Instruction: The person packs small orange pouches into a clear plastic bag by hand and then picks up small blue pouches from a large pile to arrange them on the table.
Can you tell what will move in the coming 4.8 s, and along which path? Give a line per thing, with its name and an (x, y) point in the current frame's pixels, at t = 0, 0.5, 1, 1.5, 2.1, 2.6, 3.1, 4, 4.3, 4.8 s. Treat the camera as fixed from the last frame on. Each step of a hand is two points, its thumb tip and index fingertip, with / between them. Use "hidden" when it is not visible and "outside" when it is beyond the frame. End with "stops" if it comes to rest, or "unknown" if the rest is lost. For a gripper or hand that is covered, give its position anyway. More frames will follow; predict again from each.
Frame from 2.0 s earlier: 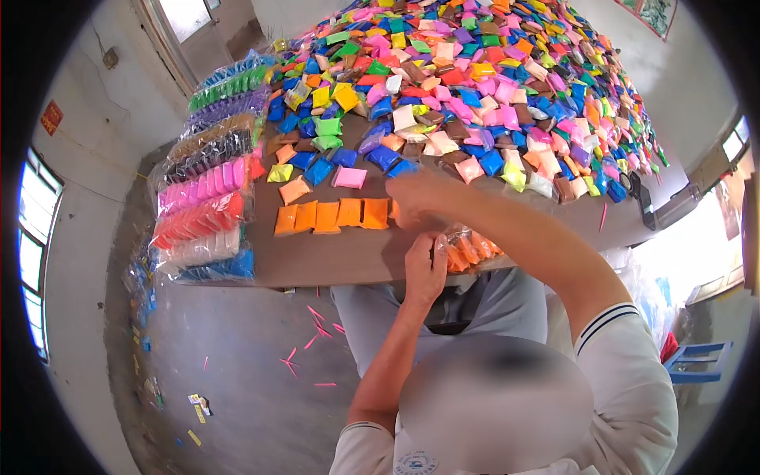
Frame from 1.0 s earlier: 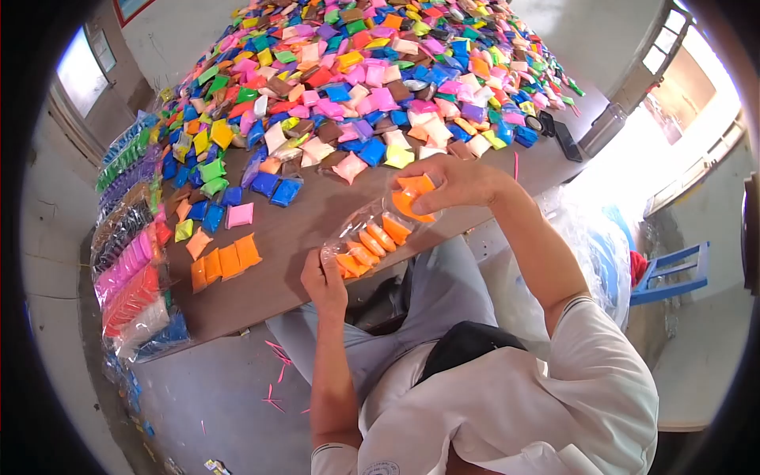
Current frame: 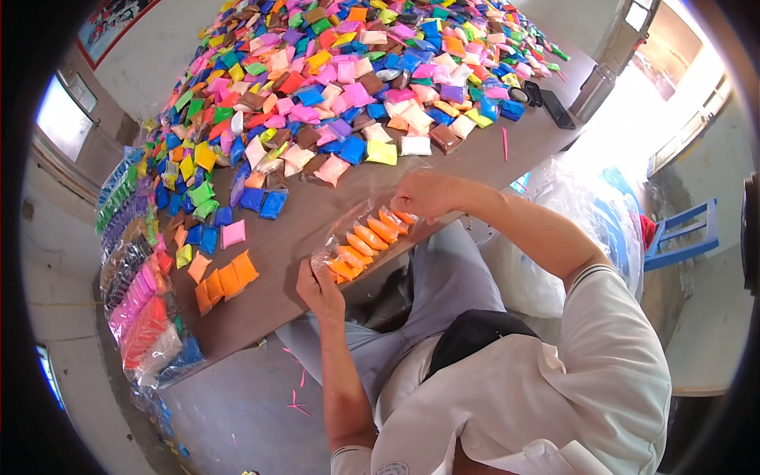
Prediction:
clear plastic bag of orange pouches: (366, 239) (351, 260) (366, 231) (369, 233) (378, 226) (367, 234) (370, 233) (372, 233) (376, 230) (377, 229)
pair of orange pouches: (237, 273) (237, 273) (229, 281) (225, 283) (281, 290) (409, 187) (406, 180) (412, 199) (418, 198) hidden
left hand: (317, 261)/(323, 259) (320, 259)/(323, 257) (326, 263)/(326, 258) (339, 273)/(336, 264) (333, 264)/(328, 258) (319, 264)/(324, 260) stops
right hand: (399, 206)/(419, 213) (298, 261)/(291, 237) (247, 282)/(238, 265) (237, 297)/(225, 277) (291, 314)/(271, 275) (407, 203)/(413, 188) (402, 194)/(401, 182) (415, 195)/(422, 196) (426, 176)/(428, 173) (410, 178)/(407, 153)

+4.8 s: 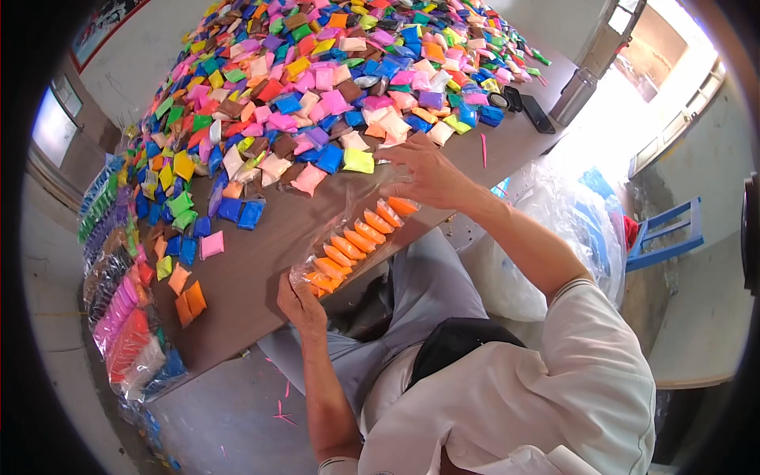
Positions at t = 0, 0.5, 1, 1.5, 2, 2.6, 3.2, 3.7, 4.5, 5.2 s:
clear plastic bag of orange pouches: (354, 239) (355, 242) (357, 245) (355, 247) (345, 253) (358, 229) (359, 243) stops
orange pouch: (195, 299) (195, 299) (195, 299) (195, 299) (188, 300) (348, 250) (404, 195) (412, 211) stops
right hand: (386, 187)/(384, 161) (402, 166)/(401, 172) (414, 155)/(406, 148) (251, 355)/(233, 335) (197, 313)/(190, 300) (359, 264)/(357, 250) (409, 200)/(412, 192) (419, 204)/(424, 208) (423, 209)/(426, 209) (429, 208)/(429, 204)

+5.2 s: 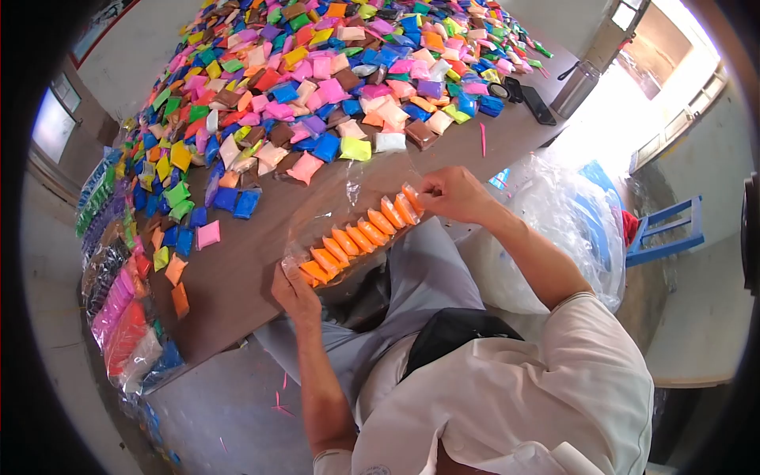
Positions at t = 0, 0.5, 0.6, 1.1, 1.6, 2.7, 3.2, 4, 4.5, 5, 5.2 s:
clear plastic bag of orange pouches: (355, 234) (353, 221) (354, 232) (341, 240) (356, 233) (345, 235) (345, 238) (349, 234) (354, 234) stops
orange pouch: (179, 300) (179, 300) (179, 300) (177, 308) hidden (352, 222) hidden hidden hidden hidden hidden
right hand: (426, 197)/(427, 193) (296, 299)/(294, 294) (253, 342)/(241, 333) (192, 322)/(177, 306) (223, 358)/(213, 347) (352, 230)/(358, 218) (352, 232)/(362, 227) (359, 238)/(366, 232) (383, 211)/(378, 200) (408, 251)/(378, 202) (401, 252)/(376, 210)

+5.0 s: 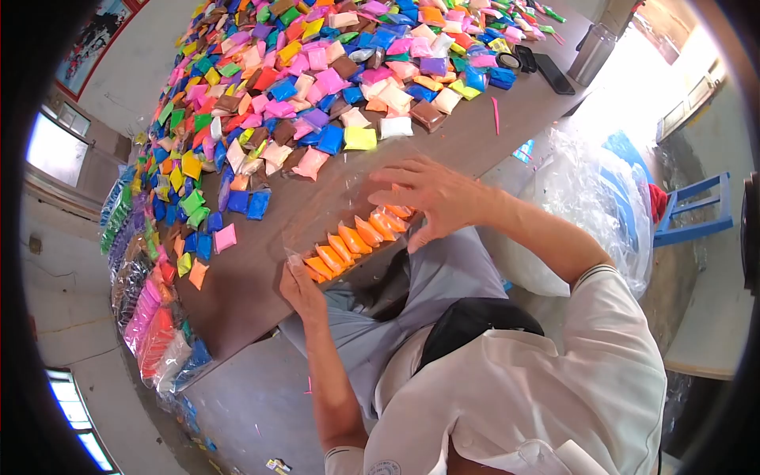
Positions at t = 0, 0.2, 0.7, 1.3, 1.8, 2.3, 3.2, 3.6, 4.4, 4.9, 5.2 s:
clear plastic bag of orange pouches: (360, 230) (360, 230) (352, 218) (345, 218) (346, 222) (367, 206) (367, 209) (365, 213) (360, 223) stops
left hand: (291, 258)/(308, 254) (290, 253)/(307, 256) (278, 234)/(291, 243) (276, 224)/(279, 227) (316, 219)/(310, 220) (319, 220)/(315, 223) (318, 219)/(315, 227) (317, 221)/(315, 232) stops
right hand: (413, 245)/(376, 199) (408, 245)/(377, 205) (359, 204)/(359, 196) (357, 202)/(356, 185) (353, 230)/(342, 212) (360, 156)/(356, 153) (385, 201)/(365, 181) (378, 206)/(365, 195) (354, 219)/(349, 214) (348, 216)/(338, 209) (345, 222)/(340, 218)

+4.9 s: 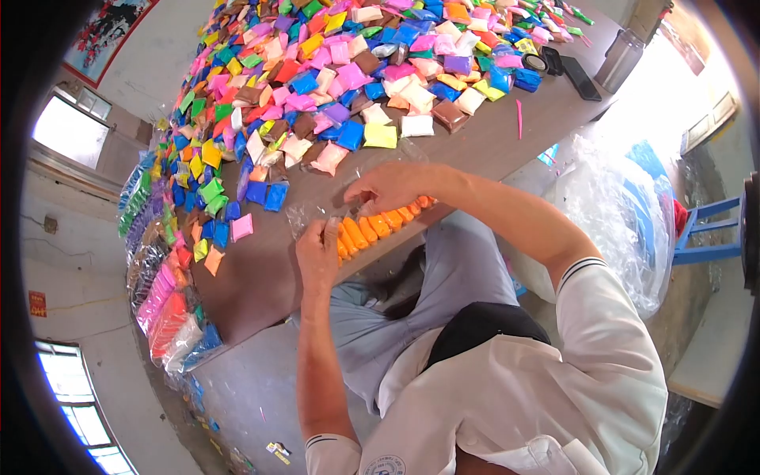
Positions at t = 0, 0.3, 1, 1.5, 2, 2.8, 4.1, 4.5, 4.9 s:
left hand: (334, 219)/(330, 230) (335, 220)/(331, 230) (339, 222)/(335, 232) (341, 223)/(336, 233) (340, 225)/(340, 227) (318, 235)/(319, 235) (281, 243)/(291, 245) (264, 246)/(292, 264) (293, 246)/(301, 265)
right hand: (364, 214)/(354, 206) (360, 220)/(356, 216) (356, 183)/(353, 176) (356, 194)/(355, 192) (372, 223)/(362, 219) (379, 234)/(357, 226) (381, 233)/(367, 225) (381, 232)/(357, 225) (385, 238)/(361, 229)

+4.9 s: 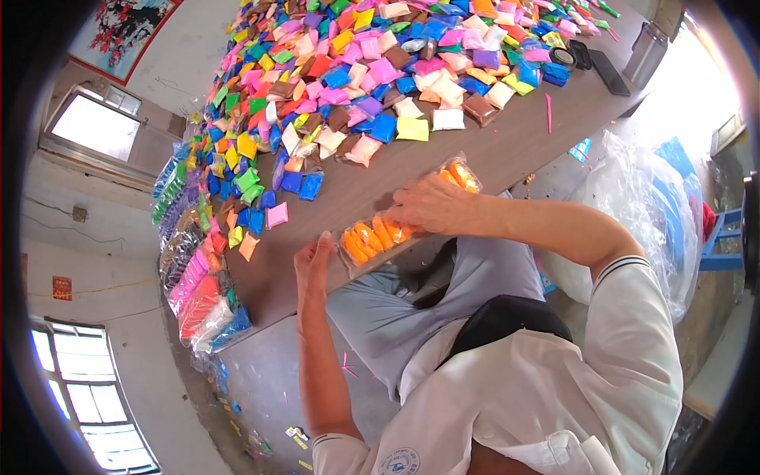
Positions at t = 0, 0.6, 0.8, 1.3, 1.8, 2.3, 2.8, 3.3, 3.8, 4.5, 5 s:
clear plastic bag of orange pouches: (404, 221) (401, 222) (402, 221) (398, 221) (406, 216) (407, 216) (405, 217) (398, 222) (391, 218) (374, 204) (374, 204)
left hand: (326, 233)/(333, 252) (340, 253)/(341, 267) (339, 254)/(340, 269) (341, 259)/(342, 267) (342, 260)/(343, 269) (342, 260)/(342, 268) (343, 259)/(343, 267) (343, 260)/(342, 266) (283, 265)/(294, 274) (300, 273)/(301, 277) (301, 273)/(302, 277)
right hand: (415, 228)/(393, 218) (414, 224)/(393, 214) (415, 226)/(396, 217) (427, 201)/(429, 196) (460, 143)/(473, 160) (464, 162)/(470, 169) (465, 161)/(472, 159) (434, 230)/(416, 208) (425, 212)/(414, 199) (360, 165)/(360, 155) (365, 232)/(334, 197)

